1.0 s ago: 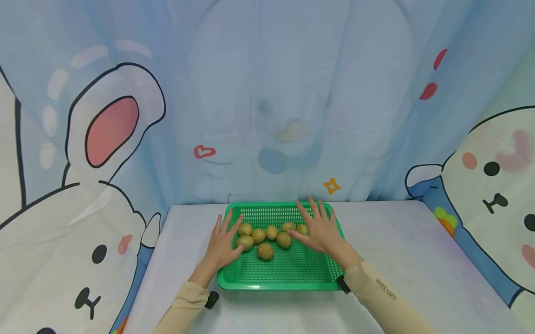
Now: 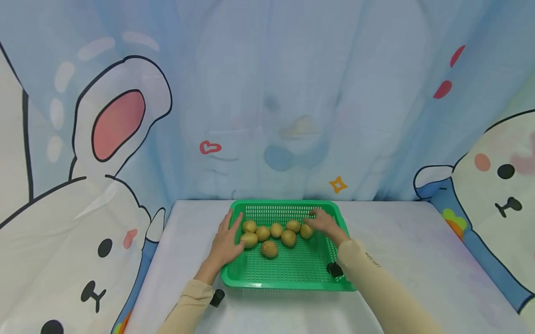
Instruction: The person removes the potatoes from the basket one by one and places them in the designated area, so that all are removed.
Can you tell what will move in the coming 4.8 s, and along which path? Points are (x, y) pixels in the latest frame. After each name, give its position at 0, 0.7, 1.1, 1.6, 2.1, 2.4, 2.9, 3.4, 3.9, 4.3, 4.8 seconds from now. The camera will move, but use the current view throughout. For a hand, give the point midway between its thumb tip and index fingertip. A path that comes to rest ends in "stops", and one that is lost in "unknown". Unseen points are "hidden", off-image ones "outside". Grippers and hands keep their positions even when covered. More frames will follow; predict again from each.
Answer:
small round yellow potato: (307, 231) (306, 230) (307, 232) (316, 218) (347, 211) (361, 225) (365, 242) stops
right hand: (321, 215) (321, 222) (322, 223) (331, 211) (361, 206) (377, 221) (380, 235) (380, 230) (352, 205) (317, 209) (308, 219)

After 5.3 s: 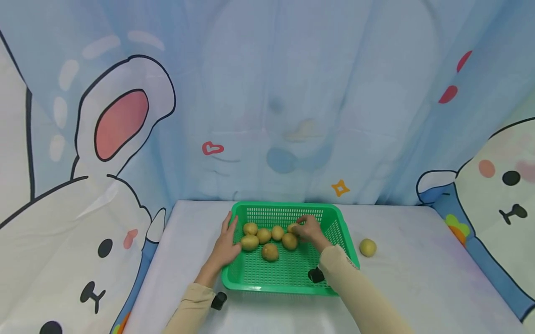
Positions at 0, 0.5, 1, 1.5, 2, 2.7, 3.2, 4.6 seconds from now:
oval yellow potato: (294, 229) (298, 226) (320, 216) (357, 219) (384, 240) (385, 249) (386, 261) (386, 261)
right hand: (309, 223) (315, 219) (334, 210) (373, 213) (401, 235) (402, 243) (405, 235) (309, 228)

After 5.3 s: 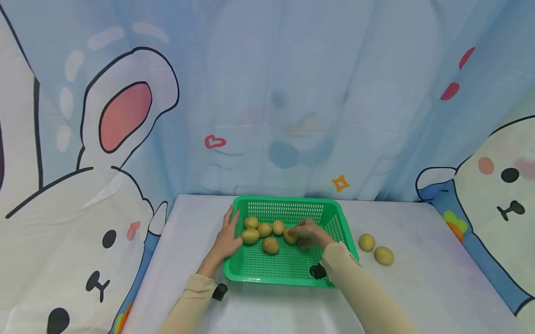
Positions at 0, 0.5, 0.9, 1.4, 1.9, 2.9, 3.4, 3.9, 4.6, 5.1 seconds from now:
round golden-brown potato: (290, 236) (298, 228) (306, 221) (321, 214) (356, 214) (407, 247) (403, 255) stops
right hand: (306, 228) (312, 222) (322, 214) (337, 207) (370, 208) (424, 242) (420, 249) (421, 245) (371, 208) (324, 208)

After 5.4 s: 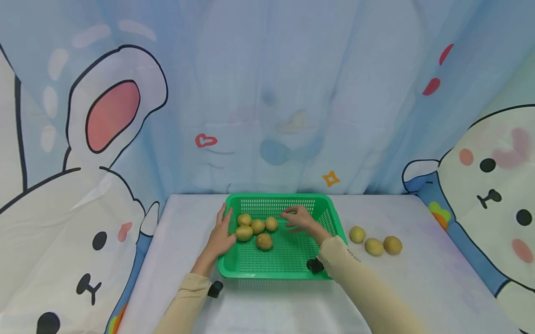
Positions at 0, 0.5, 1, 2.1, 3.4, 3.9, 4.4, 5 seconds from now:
pale yellow potato: (272, 224) (272, 224) (271, 223) (278, 220) (359, 236) (362, 260) (362, 264) (363, 264)
right hand: (297, 212) (288, 216) (286, 218) (294, 213) (375, 231) (377, 252) (378, 256) (358, 217)

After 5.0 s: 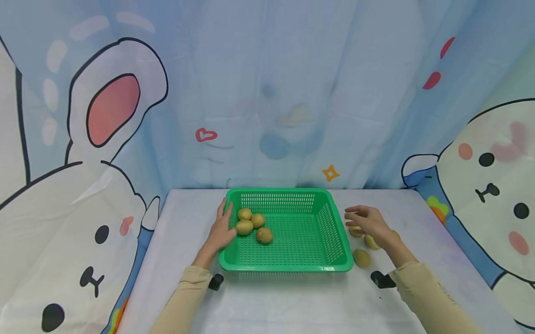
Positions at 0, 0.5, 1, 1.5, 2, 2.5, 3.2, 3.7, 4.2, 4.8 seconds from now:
rough brown potato: (264, 236) (264, 236) (264, 236) (264, 236) (265, 235) (271, 223) (307, 210) (355, 220) (382, 243) (382, 259)
right hand: (357, 211) (310, 205) (281, 212) (277, 222) (279, 228) (285, 216) (325, 205) (371, 215) (397, 235) (397, 250)

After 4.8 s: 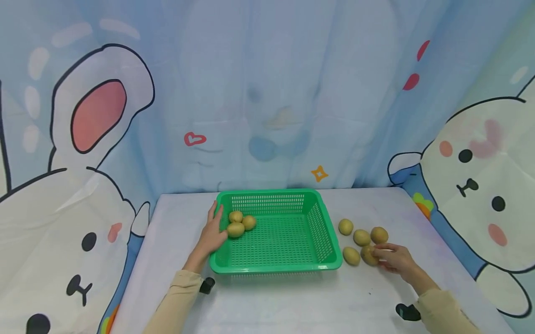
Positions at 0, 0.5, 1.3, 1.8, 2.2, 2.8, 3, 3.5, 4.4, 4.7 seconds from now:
smooth golden potato: (249, 223) (249, 223) (249, 223) (249, 223) (249, 223) (249, 223) (250, 223) (252, 216) (309, 216) (338, 225)
right hand: (385, 246) (384, 235) (322, 200) (286, 204) (269, 210) (265, 216) (266, 215) (269, 209) (326, 210) (354, 218)

